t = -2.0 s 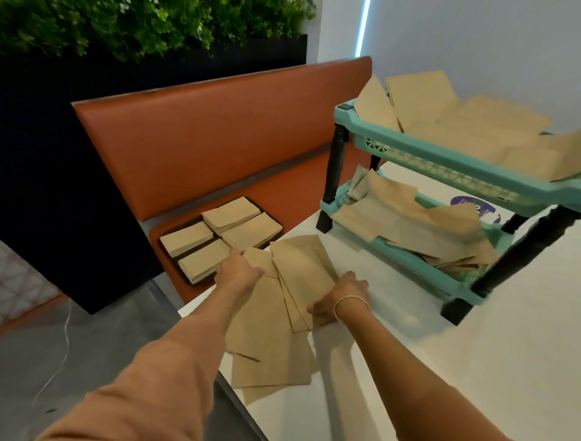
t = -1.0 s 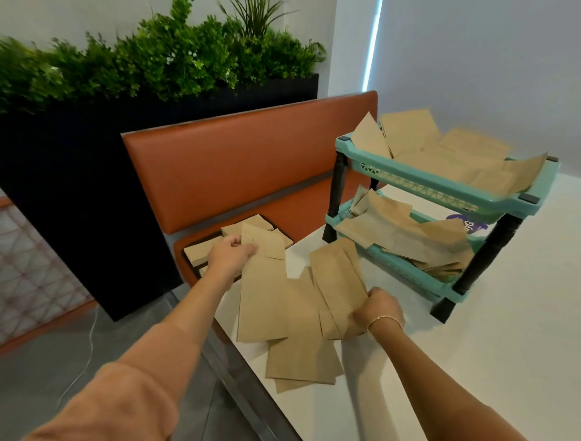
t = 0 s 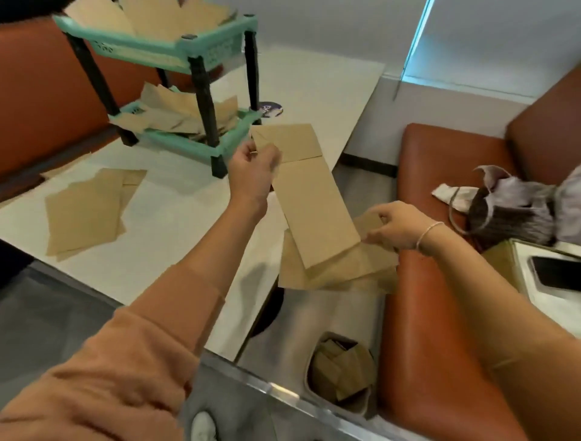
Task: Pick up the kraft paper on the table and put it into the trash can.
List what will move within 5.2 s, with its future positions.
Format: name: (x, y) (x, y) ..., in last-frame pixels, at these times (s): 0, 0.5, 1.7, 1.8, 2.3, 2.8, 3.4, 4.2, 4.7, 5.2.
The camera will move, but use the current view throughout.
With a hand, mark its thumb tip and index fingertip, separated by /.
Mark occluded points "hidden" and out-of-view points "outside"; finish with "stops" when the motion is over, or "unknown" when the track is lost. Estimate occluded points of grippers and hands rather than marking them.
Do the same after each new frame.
kraft paper bag: (306, 195) (335, 266) (344, 371) (343, 371) (344, 373) (340, 367) hidden hidden hidden hidden
bunch of kraft paper bags: (345, 266) (367, 354) (360, 350) (360, 350) (360, 350) hidden hidden hidden hidden hidden
kraft paper bag: (86, 214) (86, 214) (86, 214) (86, 214) (86, 214) (86, 214) (86, 214) (97, 209) (125, 175) (157, 184)
kraft paper bag: hidden hidden hidden hidden hidden hidden hidden (3, 196) (3, 196) (76, 210)
left hand: (276, 154)/(271, 150) (327, 255)/(327, 256) (320, 325)/(314, 312) (320, 322)/(315, 311) (319, 326)/(316, 318) (334, 317)/(332, 306) (308, 230)/(306, 217) (113, 230)/(105, 229) (105, 144)/(120, 170) (102, 209)/(53, 220)
right hand: (362, 239)/(367, 236) (381, 337)/(368, 331) (372, 359)/(360, 352) (366, 362)/(356, 358) (340, 390)/(343, 389) (350, 345)/(350, 341) (322, 227)/(317, 222) (153, 227)/(157, 222) (128, 186)/(129, 170) (185, 188)/(180, 180)

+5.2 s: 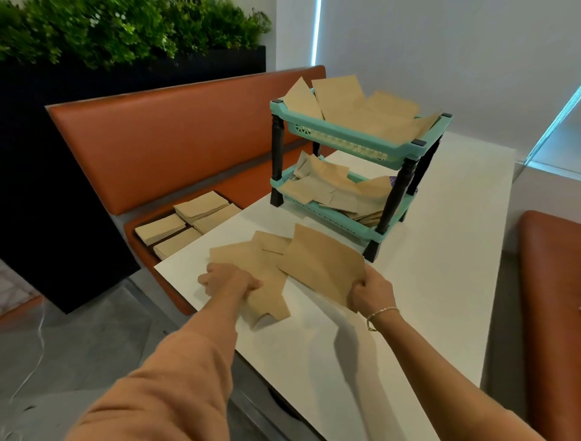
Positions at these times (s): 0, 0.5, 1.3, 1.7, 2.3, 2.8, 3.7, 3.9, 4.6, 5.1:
kraft paper bag: (324, 264) (316, 247) (309, 266) (340, 260) (399, 308) outside outside outside stops
kraft paper bag: (250, 277) (285, 245) hidden hidden hidden hidden hidden hidden hidden hidden
kraft paper bag: (271, 250) (271, 250) (271, 250) (263, 269) (273, 305) (371, 331) outside outside outside outside
left hand: (262, 275)/(216, 275) (265, 244)/(262, 242) (294, 253)/(300, 259) (274, 292)/(259, 276) (279, 327)/(221, 318) (374, 360)/(363, 336) outside outside outside outside
right hand: (361, 278)/(349, 265) (344, 245)/(328, 224) (290, 284)/(295, 244) (365, 262)/(349, 245) (434, 318)/(419, 316) outside/(576, 389) outside outside outside outside

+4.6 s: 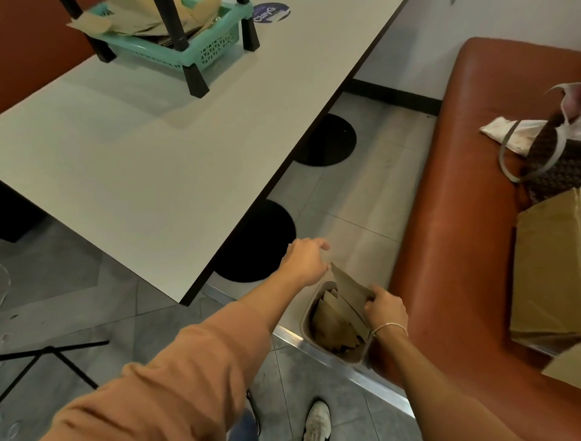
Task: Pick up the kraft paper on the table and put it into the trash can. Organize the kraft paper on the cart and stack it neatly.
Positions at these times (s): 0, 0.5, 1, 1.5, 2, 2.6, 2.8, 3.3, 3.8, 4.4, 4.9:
kraft paper bag: (352, 293) (354, 314) hidden hidden hidden hidden hidden hidden hidden hidden hidden
left hand: (328, 261)/(325, 241) (310, 256)/(307, 239) (278, 182)/(278, 169) (65, 23)/(74, 15) outside outside outside outside outside outside outside
right hand: (374, 299)/(366, 290) (363, 295)/(354, 291) (313, 183)/(303, 183) outside outside outside outside outside outside outside outside

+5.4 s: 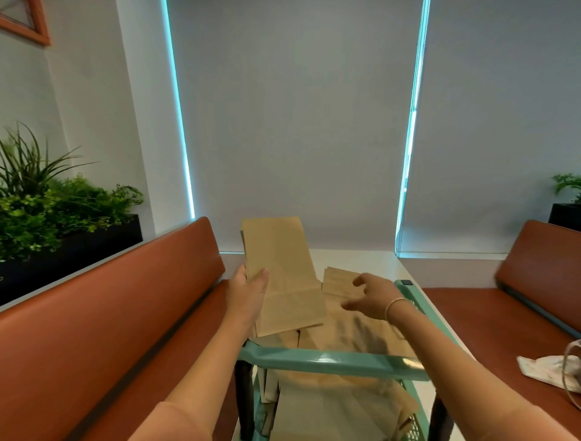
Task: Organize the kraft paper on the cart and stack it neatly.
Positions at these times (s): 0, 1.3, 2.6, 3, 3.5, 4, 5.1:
stack of kraft paper bags: (281, 275) (284, 280) (289, 280) (288, 280) (278, 299) (273, 283) (283, 280)
kraft paper bag: (354, 309) (307, 263) hidden hidden hidden hidden hidden
kraft paper bag: hidden hidden (352, 309) (345, 256) (284, 270) (279, 269) hidden
left hand: (268, 266)/(269, 260) (270, 259)/(275, 256) (274, 270)/(273, 265) (273, 269)/(271, 265) (257, 263)/(264, 262) (271, 268)/(265, 263) (272, 274)/(267, 264)
right hand: (338, 302)/(352, 282) (338, 262)/(340, 263) (352, 276)/(347, 268) (368, 230)/(361, 223) (306, 292)/(295, 287) (285, 316)/(280, 307) (368, 284)/(365, 277)

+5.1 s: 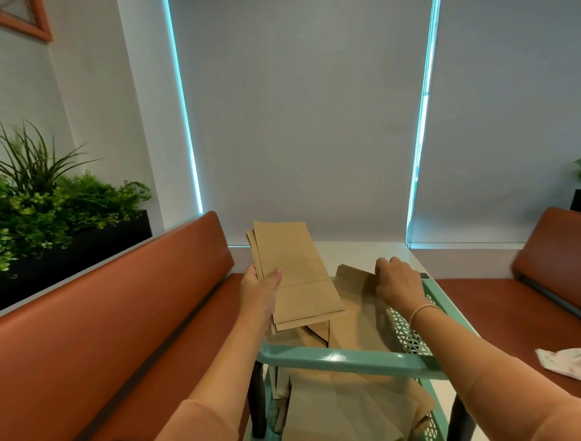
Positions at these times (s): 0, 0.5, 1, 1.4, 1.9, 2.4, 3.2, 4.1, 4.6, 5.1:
stack of kraft paper bags: (292, 275) (295, 275) (286, 282) (295, 276) (296, 278) (299, 282) (357, 276) (407, 276) (410, 275) (373, 283)
kraft paper bag: (363, 305) (362, 222) (297, 268) hidden hidden hidden hidden hidden hidden hidden
kraft paper bag: hidden (365, 315) (365, 315) (365, 315) (364, 306) (316, 251) hidden hidden hidden hidden
kraft paper bag: hidden hidden hidden hidden hidden hidden (285, 284) (329, 298) (351, 263) (378, 277)
left hand: (281, 269)/(275, 259) (280, 269)/(278, 261) (265, 255)/(273, 259) (280, 267)/(274, 259) (281, 269)/(276, 261) (282, 259)/(281, 253) (338, 261)/(336, 255) (302, 278)/(295, 263) (327, 251)/(309, 243) (350, 263)/(333, 256)
right hand: (382, 277)/(378, 271) (399, 191)/(396, 190) (341, 297)/(328, 296) (352, 275)/(343, 249) (371, 269)/(369, 268) (340, 257)/(342, 262) (360, 273)/(362, 277) (409, 275)/(413, 272) (407, 265)/(404, 263) (383, 269)/(386, 263)

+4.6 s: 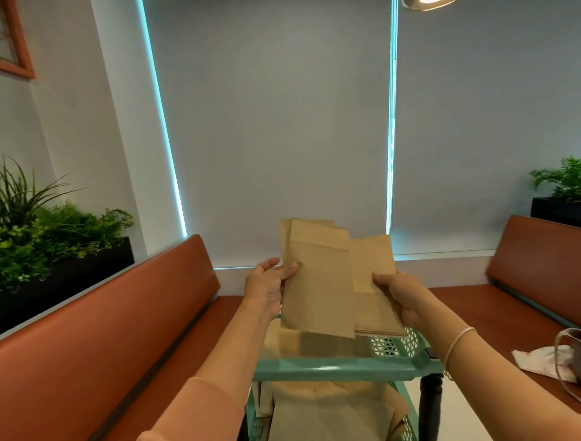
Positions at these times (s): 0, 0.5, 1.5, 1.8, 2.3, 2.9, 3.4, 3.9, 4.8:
stack of kraft paper bags: (374, 286) (342, 295) (363, 312) (365, 318) (336, 286) (338, 285) (352, 275) (372, 269) (376, 263)
kraft paper bag: (318, 277) (342, 289) hidden hidden hidden hidden hidden hidden hidden
kraft paper bag: hidden (259, 326) (347, 274) (341, 291) hidden hidden hidden hidden hidden
kraft paper bag: hidden hidden (290, 338) (290, 338) (290, 338) (290, 338) (290, 338) (293, 326) (334, 240)
left hand: (299, 268)/(282, 261) (321, 277)/(306, 272) (304, 273)/(314, 271) (298, 286)/(316, 290) (327, 281)/(324, 283) (337, 291)/(324, 275) (297, 351)/(282, 315) (272, 302)/(283, 284) (305, 261)/(311, 256)
right hand: (371, 276)/(369, 275) (349, 281)/(353, 275) (378, 272)/(371, 282) (361, 285)/(361, 289) (340, 283)/(342, 273) (349, 303)/(345, 288) (352, 281)/(357, 271) (375, 270)/(379, 261) (390, 250)/(383, 250)

